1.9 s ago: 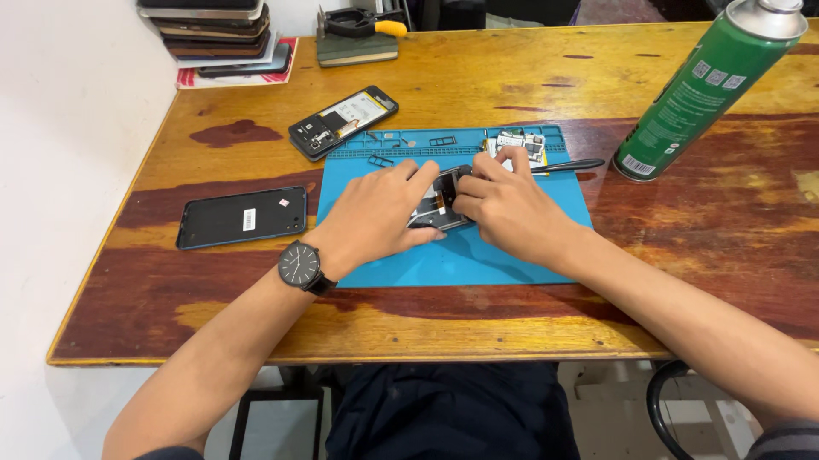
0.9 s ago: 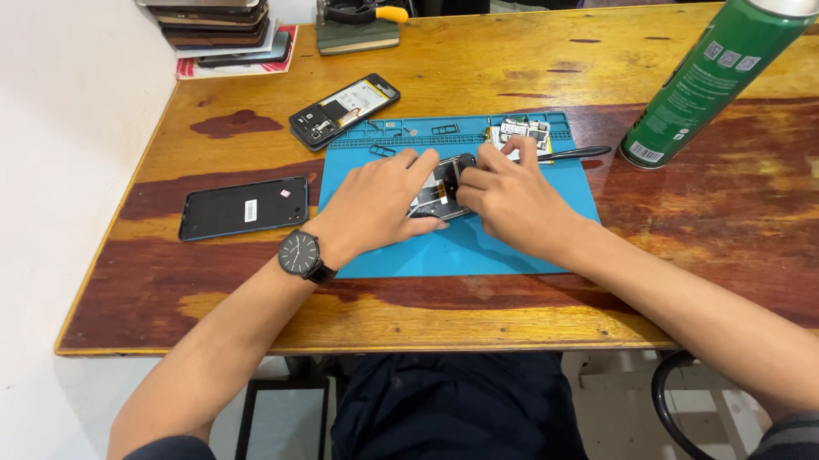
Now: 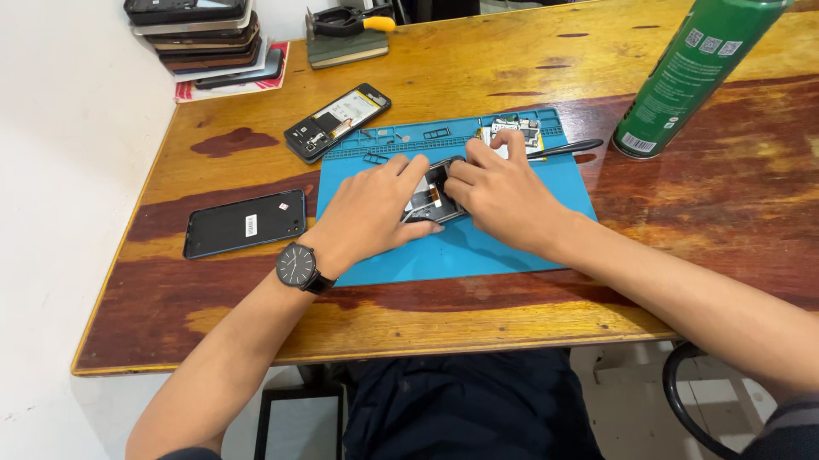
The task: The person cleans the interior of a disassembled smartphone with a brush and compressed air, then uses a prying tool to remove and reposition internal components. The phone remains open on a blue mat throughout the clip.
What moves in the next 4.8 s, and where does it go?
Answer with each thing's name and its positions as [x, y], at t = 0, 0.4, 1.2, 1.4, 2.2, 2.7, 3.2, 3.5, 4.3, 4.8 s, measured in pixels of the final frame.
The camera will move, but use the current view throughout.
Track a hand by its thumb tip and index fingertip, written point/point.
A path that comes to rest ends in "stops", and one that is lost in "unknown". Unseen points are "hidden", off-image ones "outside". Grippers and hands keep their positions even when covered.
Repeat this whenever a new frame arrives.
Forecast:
opened smartphone chassis with exposed internals: [424, 198] [422, 197] [420, 197] [419, 200] [419, 201] [419, 199] [387, 177] [404, 183] [414, 207] [414, 206]
left hand: [437, 232]/[422, 166] [437, 231]/[420, 171] [437, 231]/[418, 171] [436, 231]/[419, 168] [436, 234]/[415, 170] [434, 233]/[415, 170] [396, 159]/[388, 143] [411, 158]/[428, 147] [410, 151]/[446, 173] [408, 151]/[442, 161]
right hand: [469, 200]/[461, 197] [471, 208]/[460, 203] [467, 208]/[460, 204] [468, 203]/[459, 199] [472, 207]/[460, 202] [472, 203]/[463, 203] [459, 173]/[459, 166] [464, 157]/[459, 148] [468, 176]/[448, 160] [464, 184]/[443, 166]

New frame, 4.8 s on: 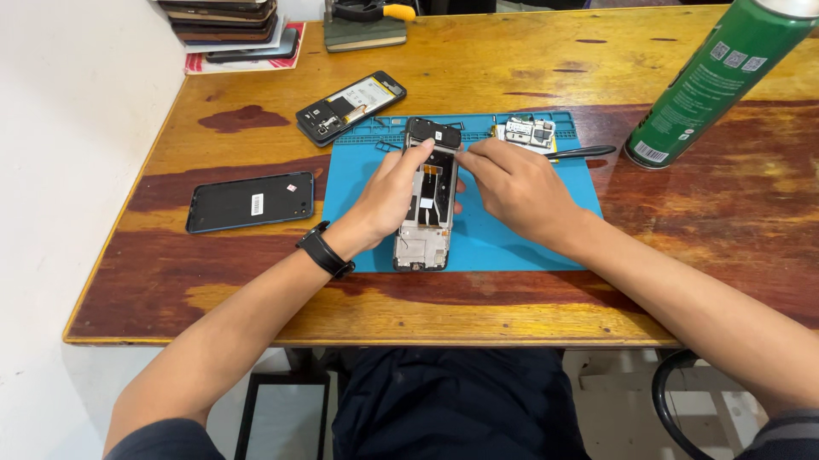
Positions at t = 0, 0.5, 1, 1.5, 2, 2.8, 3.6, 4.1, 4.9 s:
left hand: [427, 139]/[459, 153] [429, 139]/[457, 158] [428, 143]/[452, 169] [427, 141]/[447, 170] [431, 141]/[452, 184] stops
right hand: [479, 177]/[461, 158] [474, 169]/[462, 151] [466, 172]/[458, 154] [466, 173]/[459, 156] [465, 177]/[458, 158] [466, 176]/[458, 159] [479, 160]/[464, 148] stops

